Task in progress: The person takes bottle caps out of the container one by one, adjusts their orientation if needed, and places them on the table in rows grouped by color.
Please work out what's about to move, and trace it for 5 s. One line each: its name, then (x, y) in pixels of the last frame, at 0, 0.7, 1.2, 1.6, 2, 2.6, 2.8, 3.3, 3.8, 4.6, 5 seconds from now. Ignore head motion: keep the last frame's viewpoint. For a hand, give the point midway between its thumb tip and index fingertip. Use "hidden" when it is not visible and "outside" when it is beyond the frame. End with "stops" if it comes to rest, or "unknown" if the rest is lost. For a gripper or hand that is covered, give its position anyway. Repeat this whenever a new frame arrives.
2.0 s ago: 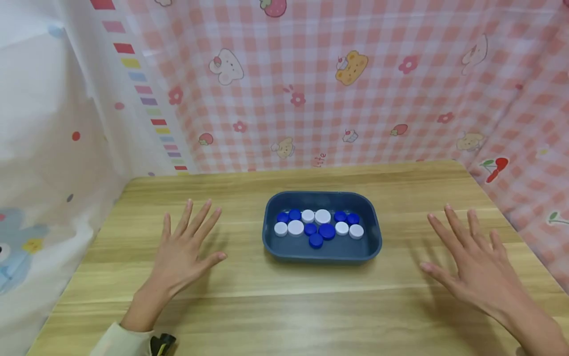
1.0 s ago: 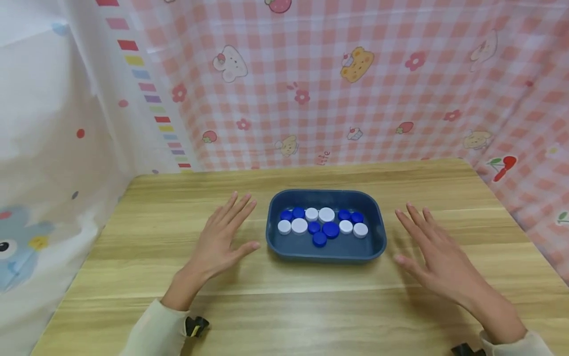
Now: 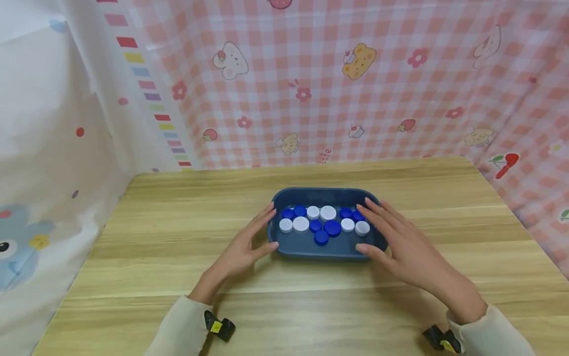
large white bottle cap: (300, 223) (300, 223) (300, 223) (300, 223) (300, 223) (300, 225) (300, 227) (300, 228) (300, 229) (298, 226) (295, 249)
right hand: (353, 225) (324, 221) (303, 219) (298, 219) (297, 219) (295, 225) (296, 225) (295, 227) (295, 227) (294, 226) (291, 248)

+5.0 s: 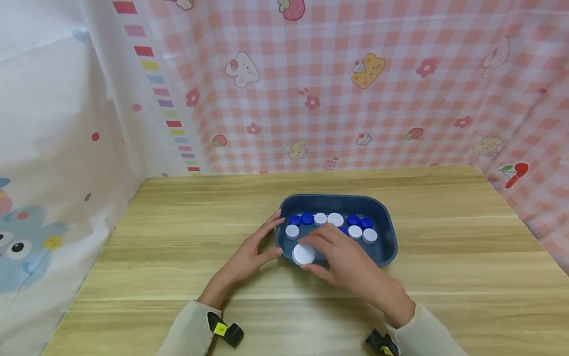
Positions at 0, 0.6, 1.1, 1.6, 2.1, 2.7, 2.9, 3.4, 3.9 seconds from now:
large white bottle cap: (303, 254) (297, 288) (295, 296) stops
right hand: (299, 253) (292, 284) (291, 292) (293, 291) (294, 290) (294, 290) (294, 290) (294, 289) (291, 284)

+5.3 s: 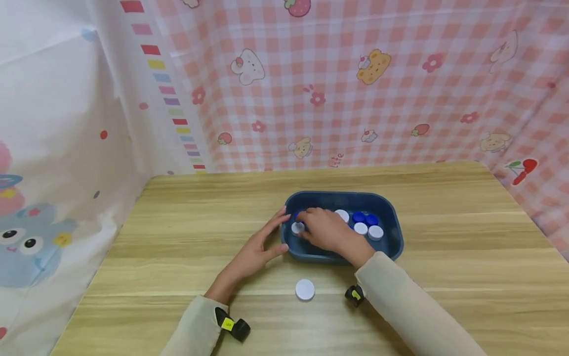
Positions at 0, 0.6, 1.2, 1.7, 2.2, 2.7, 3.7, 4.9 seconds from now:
small white bottle cap: (298, 228) (298, 231) (298, 231) (300, 232) (310, 231) (323, 245) (325, 287) (322, 290)
right hand: (295, 225) (294, 229) (294, 228) (295, 229) (304, 229) (317, 243) (319, 282) (319, 286)

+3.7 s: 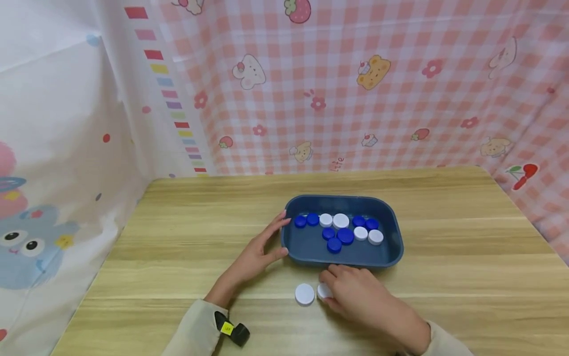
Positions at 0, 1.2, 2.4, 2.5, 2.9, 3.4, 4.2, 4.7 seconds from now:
right hand: (319, 286) (318, 290) (322, 289) (322, 289) (322, 283) (318, 259) (318, 230) (318, 222)

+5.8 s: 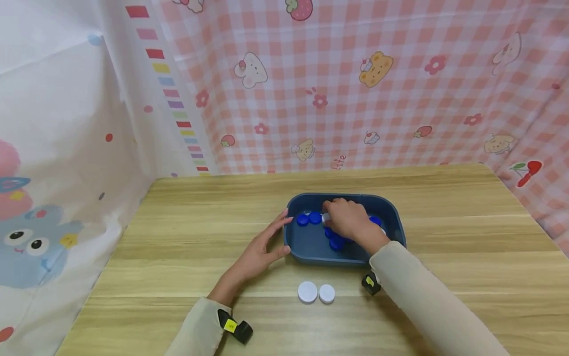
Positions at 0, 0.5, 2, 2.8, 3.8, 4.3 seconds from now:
small white bottle cap: (326, 218) (327, 216) (347, 272) (343, 292) stops
right hand: (320, 216) (320, 214) (338, 267) (337, 286) stops

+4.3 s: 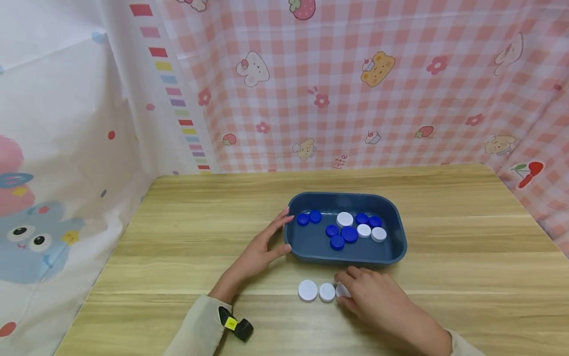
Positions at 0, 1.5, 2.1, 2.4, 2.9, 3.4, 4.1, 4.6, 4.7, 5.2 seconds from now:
small blue bottle cap: (332, 230) (332, 230) (332, 230) (327, 231) (326, 230) (325, 229) (308, 284) (304, 313) (304, 316) (304, 322)
right hand: (335, 286) (326, 225) (324, 226) (324, 230) (323, 230) (319, 229) (303, 281) (300, 309) (301, 311) (301, 317)

